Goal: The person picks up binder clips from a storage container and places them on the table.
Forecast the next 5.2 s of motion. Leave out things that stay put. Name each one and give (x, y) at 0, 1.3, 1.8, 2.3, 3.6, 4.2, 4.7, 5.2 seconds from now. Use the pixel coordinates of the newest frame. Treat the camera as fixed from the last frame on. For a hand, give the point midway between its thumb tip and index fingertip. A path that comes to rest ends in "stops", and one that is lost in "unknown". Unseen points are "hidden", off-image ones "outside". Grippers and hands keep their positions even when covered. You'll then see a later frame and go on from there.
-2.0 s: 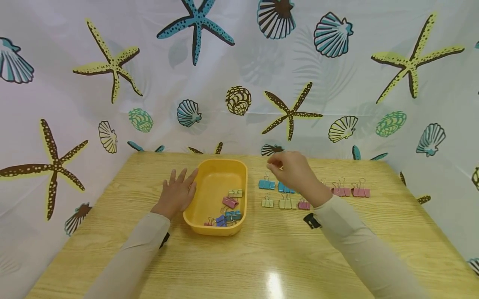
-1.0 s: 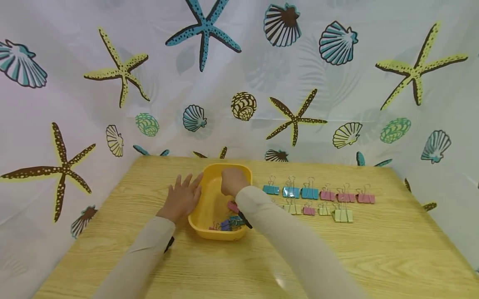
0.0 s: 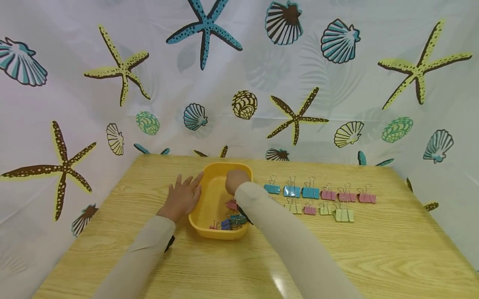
pale yellow binder clip: hidden (239, 191) (268, 186) (327, 198) (365, 216) (365, 219) (365, 218) (364, 215)
right hand: (232, 182) (241, 179) (270, 175) (324, 186) (352, 200) stops

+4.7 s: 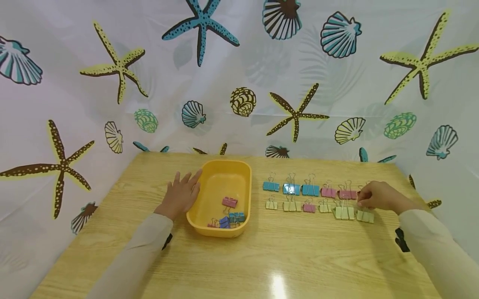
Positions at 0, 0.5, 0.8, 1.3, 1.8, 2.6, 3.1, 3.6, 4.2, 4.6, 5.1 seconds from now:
pink binder clip: (230, 202) (230, 202) (230, 202) (230, 202) (230, 202) (230, 202) (231, 204) (230, 203) (230, 202) (228, 202) (238, 193)
right hand: (353, 202) (353, 201) (352, 201) (343, 183) (263, 167) (220, 193) (226, 197) (229, 189) (230, 190) (228, 188) (239, 181)

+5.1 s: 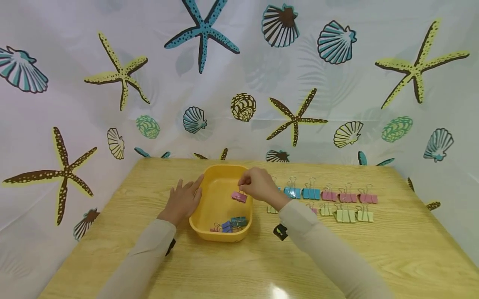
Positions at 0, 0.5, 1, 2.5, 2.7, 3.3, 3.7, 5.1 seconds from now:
pink binder clip: (239, 197) (291, 194) (357, 203) (384, 219) stops
right hand: (241, 185) (290, 181) (352, 189) (373, 204) (373, 203) (374, 197) (359, 188) (208, 218)

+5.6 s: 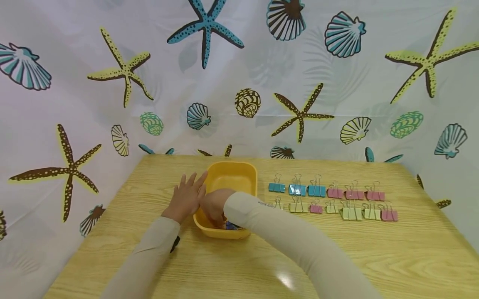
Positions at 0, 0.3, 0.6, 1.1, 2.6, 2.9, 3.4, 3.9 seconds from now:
small pink binder clip: (219, 226) (220, 226) (220, 225) (218, 215) (282, 226) stops
right hand: (222, 223) (221, 222) (220, 218) (218, 208) (278, 217) (277, 217) (278, 218) (271, 209)

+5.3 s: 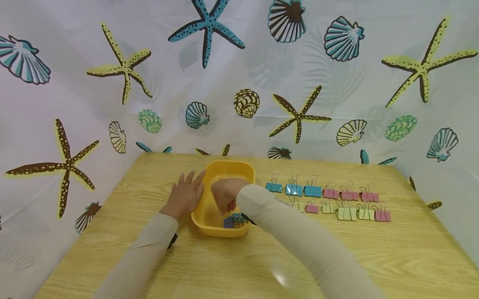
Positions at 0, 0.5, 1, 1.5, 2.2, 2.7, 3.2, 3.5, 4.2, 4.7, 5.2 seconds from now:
dark blue binder clip: (228, 223) (228, 223) (228, 223) (229, 224) (226, 222) (224, 217) (235, 207) (260, 205) (295, 223) (299, 227) (299, 227)
right hand: (226, 211) (230, 214) (231, 215) (230, 211) (228, 210) (224, 207) (233, 198) (257, 194) (291, 209) stops

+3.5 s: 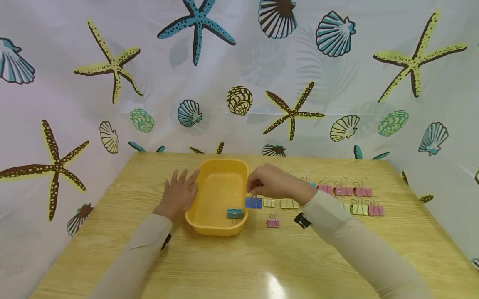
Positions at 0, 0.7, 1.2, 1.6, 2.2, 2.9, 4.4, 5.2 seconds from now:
dark blue binder clip: (254, 203) (289, 220) (293, 223) (293, 224) (292, 224) (292, 223) hidden hidden
right hand: (250, 192) (284, 206) (289, 208) (287, 207) (287, 206) (273, 192) (230, 211) (228, 201)

